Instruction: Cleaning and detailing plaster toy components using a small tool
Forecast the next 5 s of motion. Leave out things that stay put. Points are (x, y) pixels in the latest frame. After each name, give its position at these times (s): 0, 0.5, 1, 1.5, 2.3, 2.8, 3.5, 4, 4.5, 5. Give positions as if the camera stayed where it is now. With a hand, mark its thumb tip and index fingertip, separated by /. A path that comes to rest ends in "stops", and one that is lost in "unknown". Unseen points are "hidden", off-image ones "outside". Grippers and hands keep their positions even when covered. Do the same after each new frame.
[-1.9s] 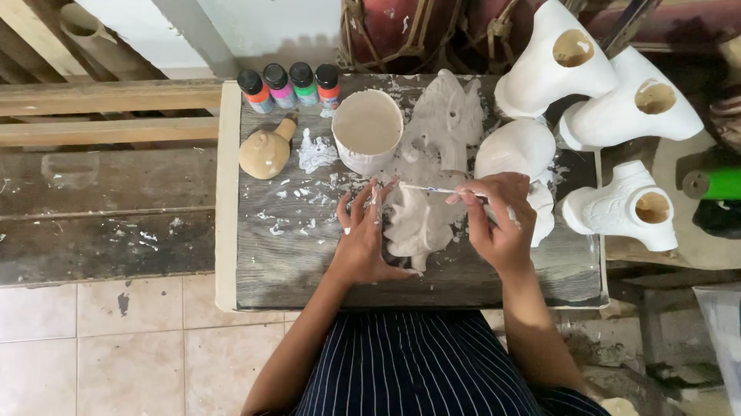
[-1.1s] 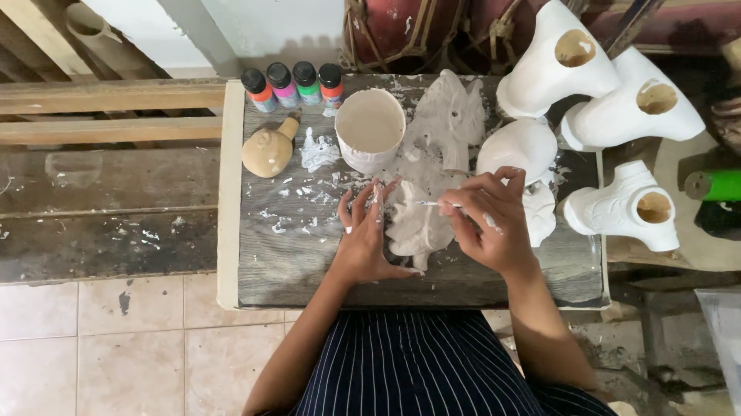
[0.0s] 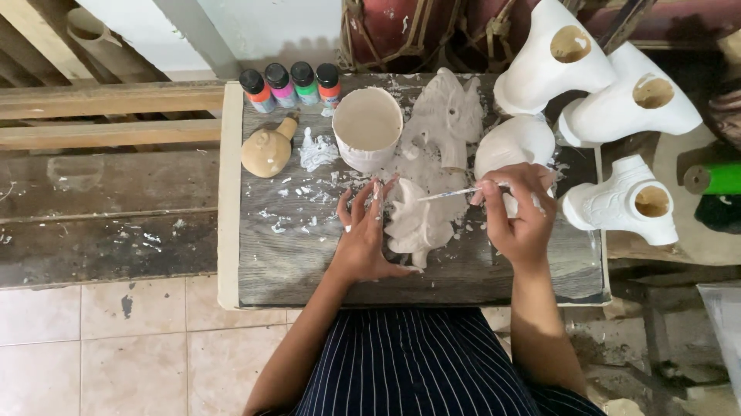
thin paintbrush: (461, 192) (457, 178) (449, 178) (458, 186) (468, 197) (470, 217) (471, 223) stops
left hand: (413, 275)/(376, 184) (416, 273)/(375, 184) (414, 274)/(377, 185) (412, 275)/(378, 184) (408, 277)/(362, 182) (389, 272)/(322, 201) (340, 225)/(319, 220) (342, 228)/(331, 227) (328, 227)/(338, 225) (343, 228)/(340, 216)
right hand: (488, 178)/(476, 188) (484, 171)/(472, 178) (470, 169)/(459, 175) (480, 171)/(469, 184) (501, 187)/(487, 200) (531, 219)/(519, 222) (517, 237)/(505, 230) (516, 237)/(505, 230) stops

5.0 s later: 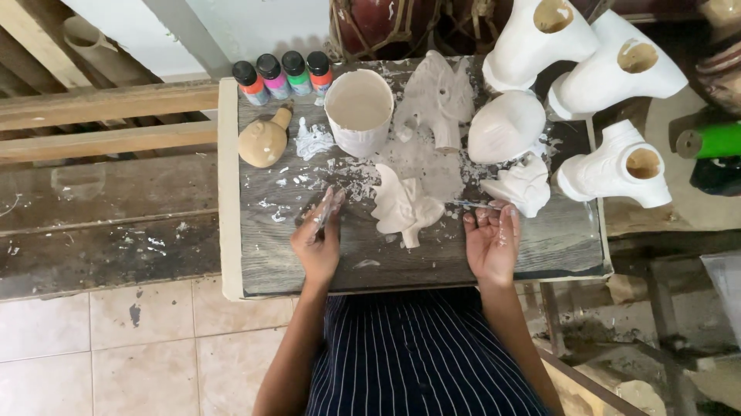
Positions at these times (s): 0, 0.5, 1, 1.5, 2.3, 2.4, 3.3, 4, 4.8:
thin paintbrush: (468, 205) (467, 207) (467, 205) (467, 204) (465, 206) (466, 206) (458, 213) (455, 216) (445, 210)
left hand: (342, 207)/(338, 195) (351, 215)/(343, 214) (332, 207)/(334, 197) (340, 206)/(335, 198) (344, 209)/(340, 201) (348, 211)/(341, 205) (344, 212)/(341, 204) (346, 214)/(340, 209) (321, 208)/(328, 201)
right hand: (509, 207)/(499, 203) (510, 208)/(497, 205) (512, 207)/(499, 205) (513, 208)/(500, 207) (510, 208)/(497, 207) (512, 208)/(498, 207) (508, 216)/(495, 219) (497, 219)/(482, 221) (485, 205)/(471, 214)

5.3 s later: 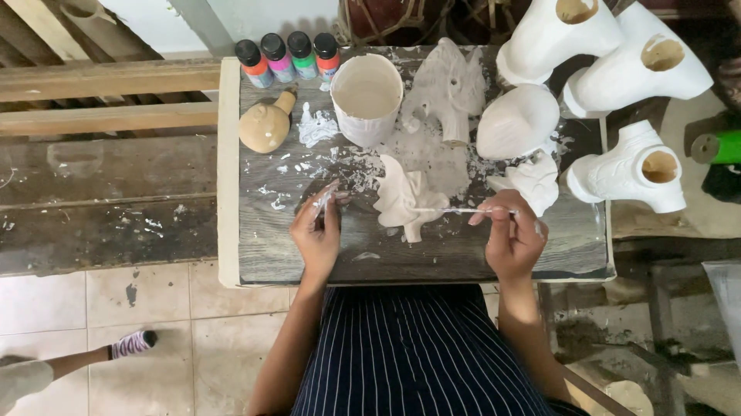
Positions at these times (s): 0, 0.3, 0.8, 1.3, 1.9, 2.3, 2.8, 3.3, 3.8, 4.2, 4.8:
thin paintbrush: (459, 210) (456, 217) (455, 208) (429, 208) (430, 210) (425, 209) (428, 192) (428, 179) (434, 171) (448, 166) (459, 176)
left hand: (334, 197)/(340, 189) (337, 197)/(341, 188) (344, 202)/(345, 200) (352, 203)/(346, 210) (340, 201)/(344, 204) (327, 197)/(339, 195) (319, 196)/(331, 185) (316, 196)/(322, 177) (334, 197)/(338, 183) (334, 194)/(330, 177) (335, 188)/(335, 172)
right hand: (499, 206)/(483, 211) (491, 207)/(476, 215) (491, 202)/(474, 206) (453, 205)/(442, 208) (449, 207)/(435, 208) (440, 204)/(430, 206) (441, 186)/(431, 190) (448, 174)/(435, 178) (450, 168)/(438, 172) (487, 163)/(471, 169) (506, 173)/(490, 181)

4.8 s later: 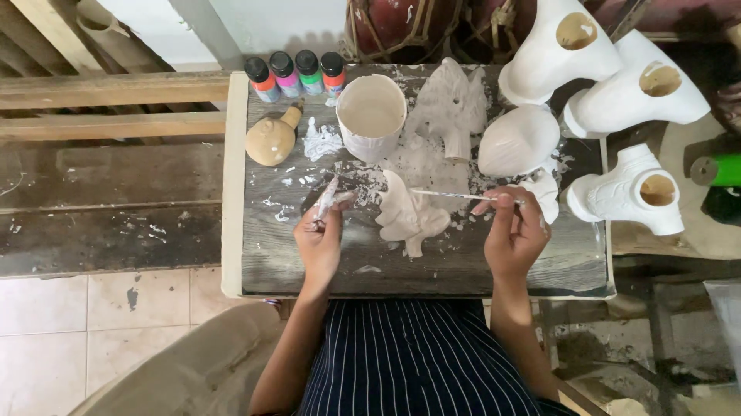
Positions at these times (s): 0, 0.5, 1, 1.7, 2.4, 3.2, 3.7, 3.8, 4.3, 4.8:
thin paintbrush: (461, 195) (470, 193) (441, 103) (388, 93) (486, 197) (483, 205) (483, 206) (485, 211) (484, 216) (478, 221)
right hand: (507, 194)/(491, 200) (518, 193)/(501, 198) (484, 101)/(470, 102) (383, 102)/(389, 103) (558, 192)/(534, 203) (536, 203)/(514, 211) (527, 204)/(506, 210) (525, 209)/(505, 213) (527, 212)/(508, 219) (521, 217)/(500, 226)

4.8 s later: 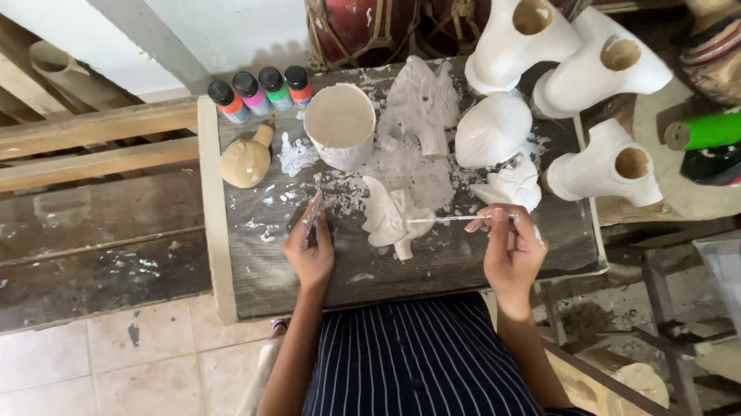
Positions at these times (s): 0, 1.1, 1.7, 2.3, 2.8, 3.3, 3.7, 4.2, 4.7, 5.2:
thin paintbrush: (459, 218) (463, 206) (458, 216) (459, 220) (453, 224) (444, 198) (448, 196) (450, 197) (446, 203) (450, 197)
left hand: (320, 215)/(319, 200) (318, 214)/(318, 199) (320, 212)/(318, 199) (324, 213)/(320, 201) (322, 212)/(320, 194) (318, 215)/(318, 204) (324, 214)/(322, 202) (324, 213)/(325, 202) (324, 216)/(325, 205) (336, 211)/(334, 207)
right hand: (499, 210)/(480, 221) (501, 200)/(482, 207) (495, 210)/(475, 219) (495, 216)/(480, 228) (488, 216)/(473, 223) (480, 194)/(467, 199) (481, 189)/(466, 196) (481, 194)/(466, 200) (479, 195)/(462, 203) (490, 191)/(472, 199)

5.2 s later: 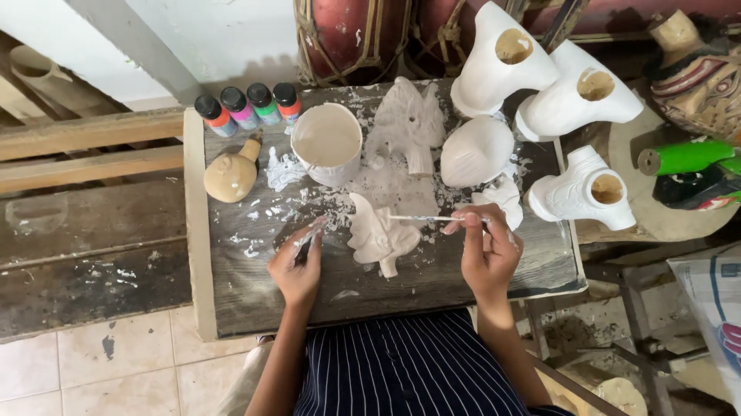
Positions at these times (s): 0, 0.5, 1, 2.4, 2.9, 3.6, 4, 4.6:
thin paintbrush: (435, 218) (436, 210) (421, 200) (433, 225) (437, 225) (444, 228) (450, 230) (449, 238)
left hand: (322, 228)/(320, 224) (290, 208)/(291, 204) (291, 195)/(294, 189) (287, 200)/(297, 187) (284, 201)/(299, 185) stops
right hand: (474, 213)/(456, 220) (470, 201)/(454, 208) (453, 196)/(440, 202) (462, 210)/(448, 221) (470, 216)/(456, 225) (480, 219)/(465, 230) (489, 222)/(476, 234) (487, 230)/(474, 236)

